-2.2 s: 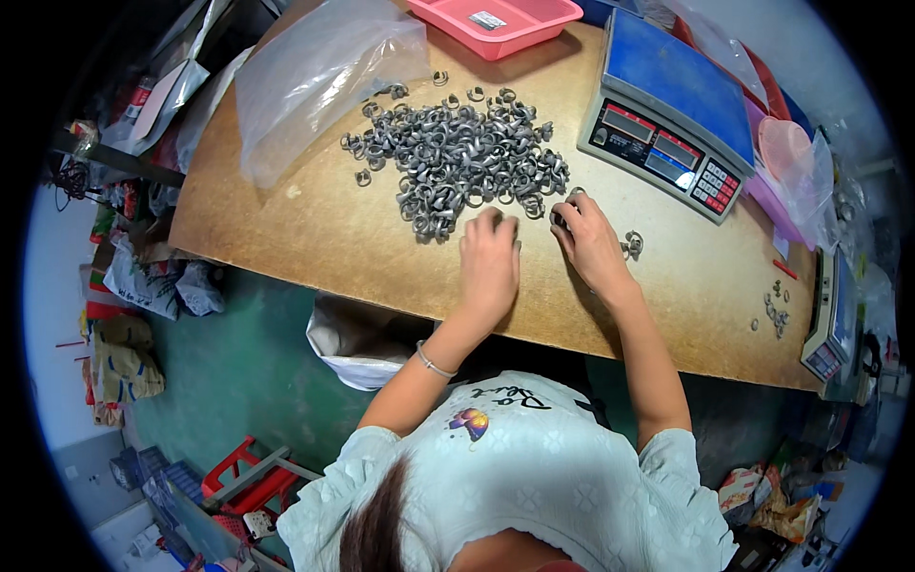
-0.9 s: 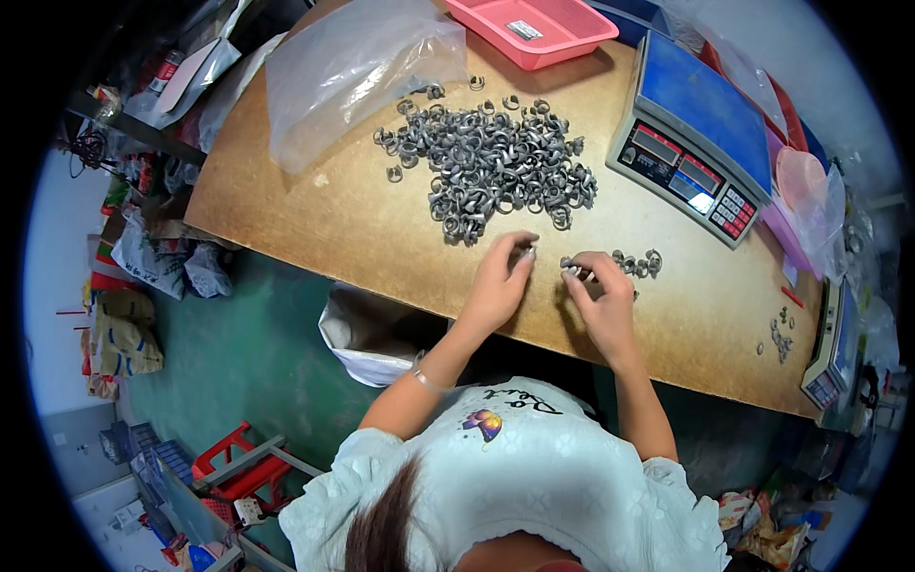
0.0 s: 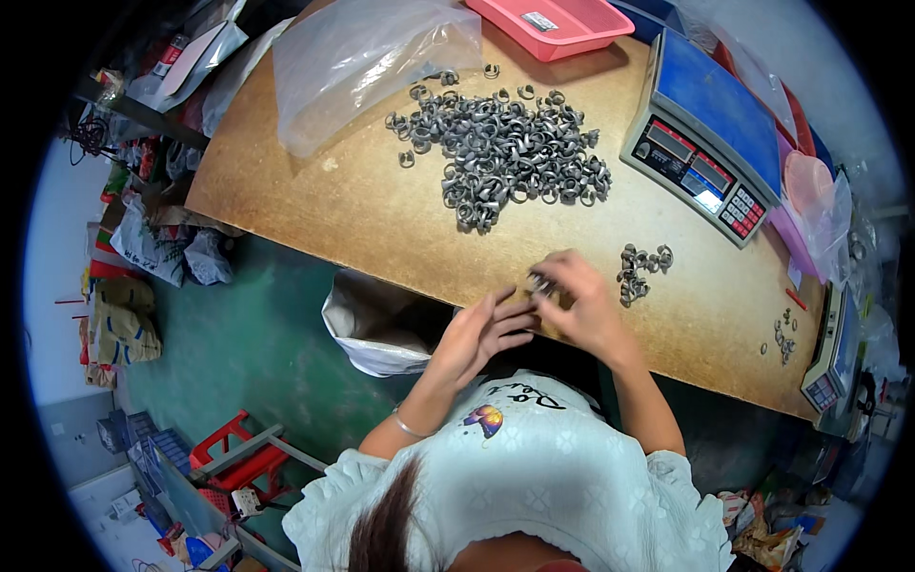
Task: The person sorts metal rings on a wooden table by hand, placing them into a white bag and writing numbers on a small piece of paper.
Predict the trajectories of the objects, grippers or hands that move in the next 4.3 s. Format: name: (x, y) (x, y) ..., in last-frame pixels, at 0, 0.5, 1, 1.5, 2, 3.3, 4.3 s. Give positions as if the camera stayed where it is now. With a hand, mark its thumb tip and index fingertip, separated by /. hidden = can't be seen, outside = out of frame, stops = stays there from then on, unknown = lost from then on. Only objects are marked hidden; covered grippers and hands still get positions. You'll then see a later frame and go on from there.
small bunch of metal rings: hidden (595, 180) (588, 180) (575, 229) (569, 232) (566, 231) (571, 270)
left hand: (498, 300)/(523, 295) (435, 326)/(442, 318) (466, 362)/(457, 361) (510, 365)/(512, 355) (531, 269)/(566, 269) (548, 242)/(554, 215) (558, 269)/(559, 255)
right hand: (542, 297)/(542, 266) (584, 236)/(587, 218) (572, 213)/(580, 175) (603, 235)/(600, 224) (561, 295)/(555, 280) (634, 239)/(636, 214) (589, 271)/(574, 259)

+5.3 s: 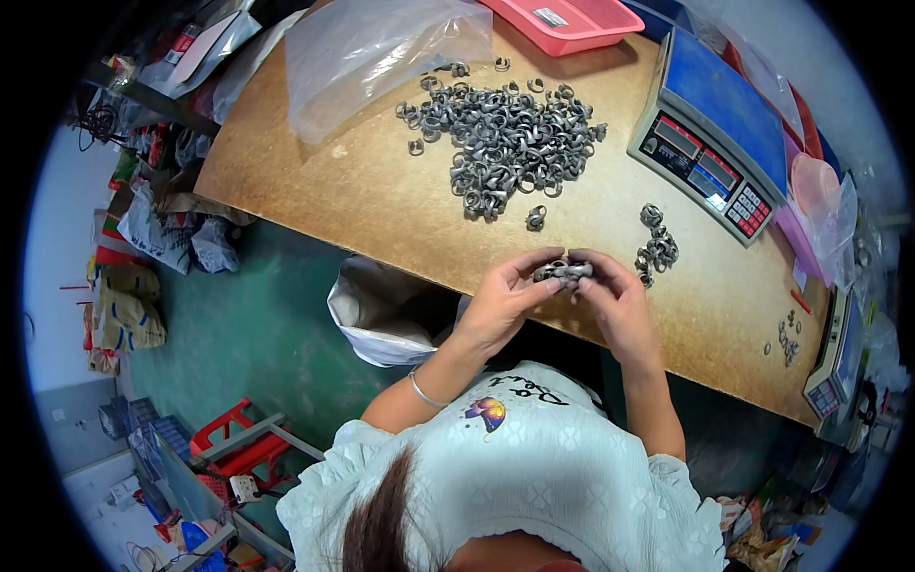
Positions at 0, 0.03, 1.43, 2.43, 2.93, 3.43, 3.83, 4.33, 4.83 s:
small bunch of metal rings: (563, 272) (559, 273) (444, 324) hidden hidden hidden hidden hidden hidden
grey metal ring: (536, 217) (536, 217) (536, 217) (495, 283) (471, 296) hidden hidden hidden hidden
few linked metal rings: hidden hidden hidden hidden hidden (466, 179) (463, 181) (476, 203) (469, 206)
left hand: (552, 280)/(562, 256) (547, 278)/(561, 258) (460, 320)/(462, 321) (497, 261)/(508, 252) (466, 275)/(481, 278) (411, 302)/(398, 290) (473, 213)/(466, 186) (479, 213)/(472, 197) (484, 223)/(476, 199)
right hand: (577, 286)/(568, 259) (571, 293)/(562, 263) (571, 247)/(574, 224) (529, 240)/(537, 217) (501, 256)/(501, 238) (550, 231)/(555, 207) (621, 194)/(631, 176) (602, 207)/(585, 197) (533, 237)/(531, 226)

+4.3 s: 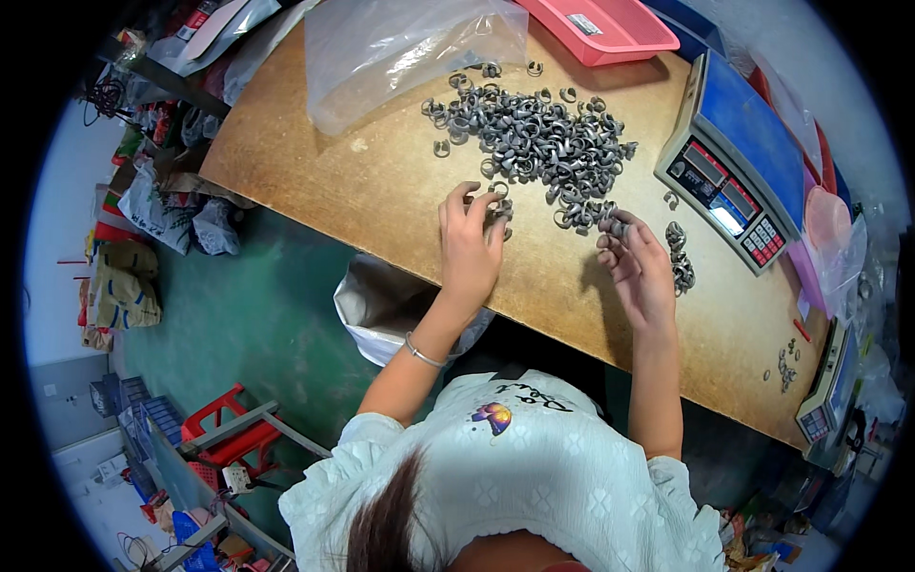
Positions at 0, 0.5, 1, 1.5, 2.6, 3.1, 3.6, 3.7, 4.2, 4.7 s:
handful of metal rings: hidden hidden hidden hidden hidden (578, 213) (578, 200) (568, 204) (536, 272) (549, 265)
few linked metal rings: (499, 212) (491, 213) (495, 219) (492, 235) (496, 291) hidden hidden hidden hidden hidden
left hand: (502, 223)/(496, 205) (506, 232)/(500, 208) (495, 229)/(501, 214) (474, 221)/(499, 215) (488, 265)/(504, 255) (423, 308)/(422, 296) (508, 277)/(525, 268) (508, 277)/(524, 266) (504, 257)/(542, 253) (512, 240)/(517, 219)
right hand: (629, 229)/(612, 216) (556, 252)/(554, 240) (545, 248)/(545, 239) (547, 238)/(540, 227) (512, 242)/(518, 231) (497, 236)/(501, 228) (555, 202)/(570, 194) (561, 206)/(571, 198) (547, 265)/(539, 254) (556, 263)/(543, 251)

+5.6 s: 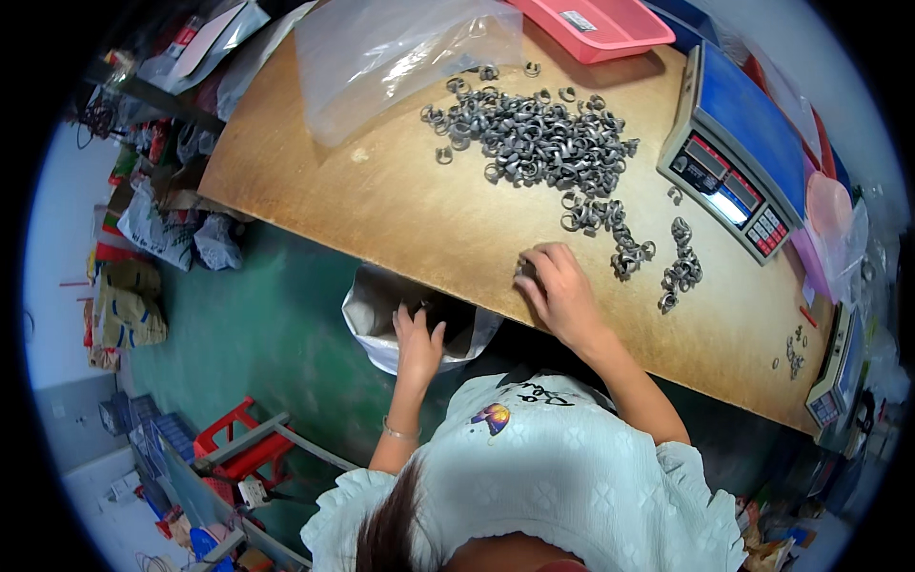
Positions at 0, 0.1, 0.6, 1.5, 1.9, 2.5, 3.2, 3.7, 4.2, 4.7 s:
tangled clump of metal rings: hidden hidden hidden (640, 254) (640, 254) (640, 254) (600, 260) (605, 284) (596, 291) (593, 293)
handful of metal rings: (525, 267) (524, 292) hidden hidden hidden hidden hidden hidden hidden hidden
grey metal ring: hidden hidden (577, 235) (577, 235) (577, 235) (597, 292) hidden hidden hidden hidden
left hand: (443, 320)/(449, 312) (462, 323)/(474, 316) (552, 248)/(554, 226) (459, 329)/(468, 330) (505, 313)/(530, 323) (508, 299)/(520, 296) (530, 305)/(532, 283) (591, 295)/(596, 266) (582, 300)/(588, 264) (575, 296)/(582, 267)
right hand: (522, 284)/(527, 261) (522, 306)/(526, 283) (593, 249)/(600, 232) (554, 306)/(555, 287) (541, 323)/(541, 302) (596, 295)/(604, 271) (612, 260)/(596, 242) (604, 298)/(604, 262) (613, 286)/(599, 272) (608, 295)/(598, 277)

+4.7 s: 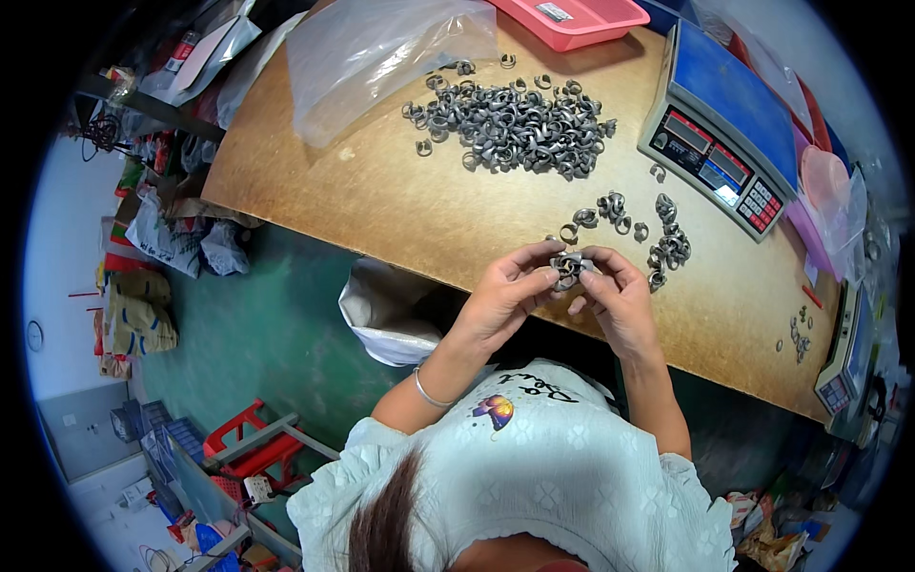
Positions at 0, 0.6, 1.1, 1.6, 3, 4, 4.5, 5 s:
tangled clump of metal rings: (569, 269) (565, 284) (553, 284) (547, 279) (428, 315) hidden hidden hidden
left hand: (552, 274)/(561, 247) (551, 278)/(561, 268) (536, 275)/(551, 263) (524, 275)/(547, 264) (433, 310)/(433, 307) (454, 305)/(469, 301) (488, 290)/(513, 297) (439, 313)/(437, 309)
right hand: (587, 272)/(576, 256) (581, 273)/(571, 258) (579, 271)/(564, 254) (567, 273)/(560, 257) (589, 259)/(594, 240) (578, 244)/(581, 219) (526, 297)/(523, 285) (593, 223)/(595, 208)

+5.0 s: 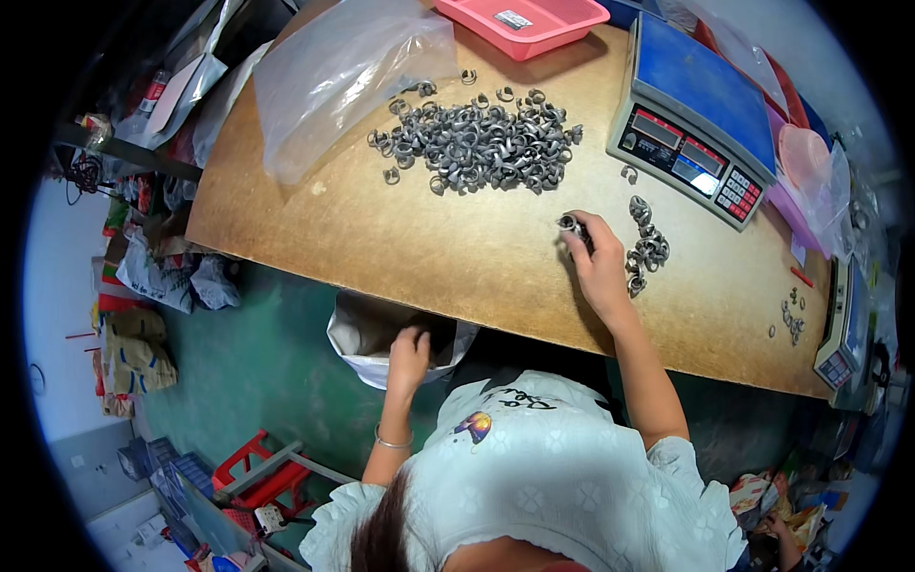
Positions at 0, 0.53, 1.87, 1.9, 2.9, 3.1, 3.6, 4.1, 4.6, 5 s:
small clump of metal rings: (573, 226) (549, 264) (527, 285) (524, 287) (498, 323) (491, 332) hidden hidden hidden hidden
long cluster of metal rings: (648, 252) (648, 252) (648, 252) (648, 252) (648, 252) (648, 252) (596, 257) (611, 250) (541, 232) (535, 230)
left hand: (426, 334)/(424, 330) (545, 268)/(547, 237) (509, 278)/(528, 272) (507, 279)/(525, 274) (471, 318)/(501, 322) (467, 310)/(491, 316) (431, 344)/(426, 334) (581, 267)/(589, 238) (514, 230)/(516, 213) (598, 285)/(605, 253)
right hand: (568, 234)/(569, 217) (568, 274)/(543, 250) (548, 278)/(537, 268) (545, 281)/(534, 270) (516, 324)/(511, 309) (510, 348)/(510, 320) (605, 258)/(604, 248) (630, 263)/(631, 238) (666, 253)/(677, 239) (653, 263)/(648, 255)

